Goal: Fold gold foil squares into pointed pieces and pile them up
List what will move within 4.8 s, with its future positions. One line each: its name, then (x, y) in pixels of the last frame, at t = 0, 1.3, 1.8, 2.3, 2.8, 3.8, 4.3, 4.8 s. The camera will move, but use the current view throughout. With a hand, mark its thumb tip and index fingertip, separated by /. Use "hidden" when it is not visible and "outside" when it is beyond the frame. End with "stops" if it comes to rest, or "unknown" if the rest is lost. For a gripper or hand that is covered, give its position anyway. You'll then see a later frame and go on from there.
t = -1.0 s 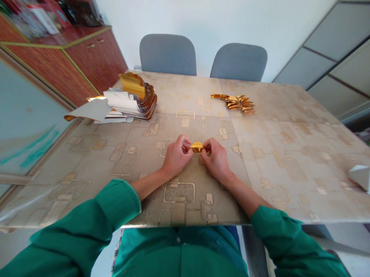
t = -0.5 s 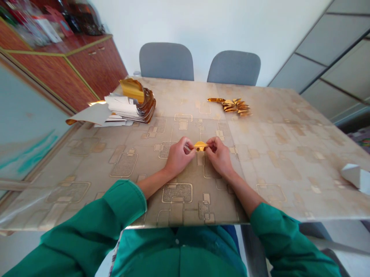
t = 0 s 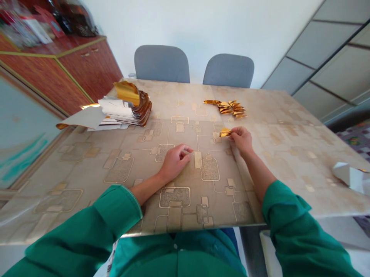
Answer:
folded gold foil piece: (225, 133) (241, 116) (240, 114) (239, 113) (240, 116) stops
white-backed foil sheet: (84, 119) (84, 119) (84, 119) (84, 119) (84, 119) (73, 129) (81, 130) (81, 130)
left hand: (187, 156)/(192, 153) (188, 154)/(193, 155) (187, 154)/(193, 155) (187, 154)/(193, 156) (183, 150)/(191, 151) (114, 129)/(120, 124) (113, 115)/(115, 103) (124, 93)/(120, 93)
right hand: (232, 134)/(232, 131) (245, 117)/(247, 119) unknown

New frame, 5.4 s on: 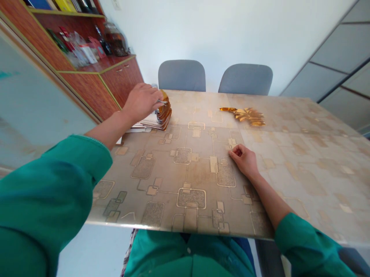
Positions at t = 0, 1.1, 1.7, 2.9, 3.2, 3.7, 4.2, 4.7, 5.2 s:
gold foil square with white back: (162, 99) (214, 165) (210, 167) (210, 161) stops
left hand: (164, 104)/(159, 101) (218, 184)/(218, 179) (194, 151)/(200, 150) (216, 189)/(217, 166) (215, 188)/(216, 166) (216, 190)/(217, 169) (216, 189)/(216, 168) (215, 189)/(217, 167) (205, 189)/(213, 170)
right hand: (230, 151)/(234, 155) (222, 154)/(223, 155) (220, 181)/(216, 182) (216, 157)/(215, 158) (216, 156)/(216, 158) (217, 153)/(218, 157) (216, 153)/(219, 157) (220, 165)/(215, 165) (223, 173)/(216, 170)

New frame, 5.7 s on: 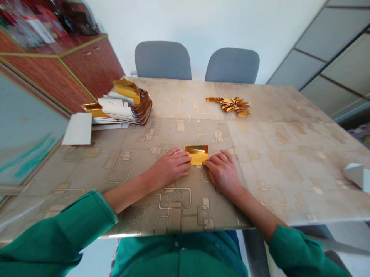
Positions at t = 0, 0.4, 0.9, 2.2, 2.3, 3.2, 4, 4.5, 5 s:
left hand: (188, 171)/(191, 166) (189, 164)/(190, 164) (192, 160)/(189, 163) (189, 157)/(188, 154) (189, 157)/(188, 154) (201, 181)/(200, 162) (200, 182)/(199, 163) (200, 182)/(199, 162) (186, 180)/(188, 163)
right hand: (208, 166)/(204, 168) (198, 163)/(201, 160) (200, 166)/(202, 159) (202, 156)/(206, 160) (202, 155)/(205, 160) (202, 152)/(206, 158) (201, 152)/(205, 155) (199, 174)/(195, 156) (199, 175)/(196, 157)

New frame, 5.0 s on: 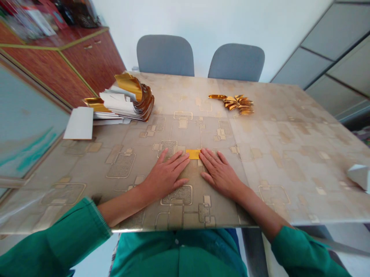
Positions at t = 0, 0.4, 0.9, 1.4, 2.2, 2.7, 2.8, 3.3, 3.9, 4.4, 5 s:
left hand: (188, 178)/(190, 161) (190, 174)/(193, 161) (191, 166)/(193, 162) (188, 162)/(191, 160) (187, 167)/(191, 162) (191, 163)/(189, 164) (191, 163)/(189, 163) (189, 161)/(185, 162) (188, 161)/(184, 161) (188, 161)/(183, 161) (194, 163)/(198, 160)
right hand: (201, 173)/(198, 154) (203, 174)/(198, 157) (210, 154)/(205, 149) (207, 154)/(203, 150) (208, 164)/(205, 166) (205, 163)/(206, 165) (205, 163)/(206, 164) (204, 159)/(207, 163) (204, 159)/(209, 162) (203, 158)/(210, 163) (205, 157)/(212, 160)

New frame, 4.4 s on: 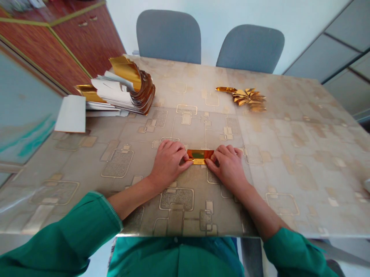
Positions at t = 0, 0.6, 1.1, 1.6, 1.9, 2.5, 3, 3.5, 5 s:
left hand: (190, 161)/(185, 161) (196, 165)/(201, 161) (193, 170)/(199, 166) (193, 171)/(200, 166) (193, 171)/(199, 165) (191, 169)/(198, 163) (189, 170)/(196, 164) (180, 170)/(191, 166) (198, 165)/(198, 166)
right hand: (207, 158)/(214, 164) (208, 157)/(216, 162) (210, 158)/(216, 163) (216, 169)/(210, 164) (205, 179)/(201, 163) (202, 177)/(202, 161) (205, 176)/(206, 161) (211, 175)/(209, 165) (213, 148)/(213, 149)

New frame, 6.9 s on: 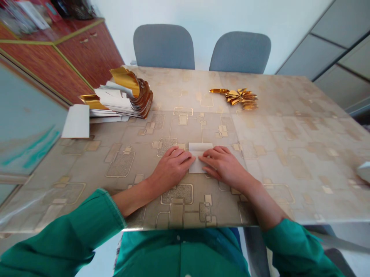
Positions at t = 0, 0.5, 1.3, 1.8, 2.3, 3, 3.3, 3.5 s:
gold foil square with white back: (200, 157) (202, 158) (204, 160) (203, 160) (201, 164) (202, 163) (205, 165) (206, 164)
left hand: (191, 164)/(194, 161) (191, 164)/(193, 161) (192, 166)/(192, 163) (194, 167)/(197, 166) (194, 167)/(198, 166) (191, 164)/(198, 160) (191, 168)/(200, 164) (192, 169)/(203, 166)
right hand: (203, 168)/(200, 161) (214, 162)/(211, 162) (202, 149)/(202, 139) (203, 150)/(201, 145) (206, 161)/(203, 159) (208, 165)/(207, 158) (211, 161)/(208, 155) (210, 157)/(206, 152)

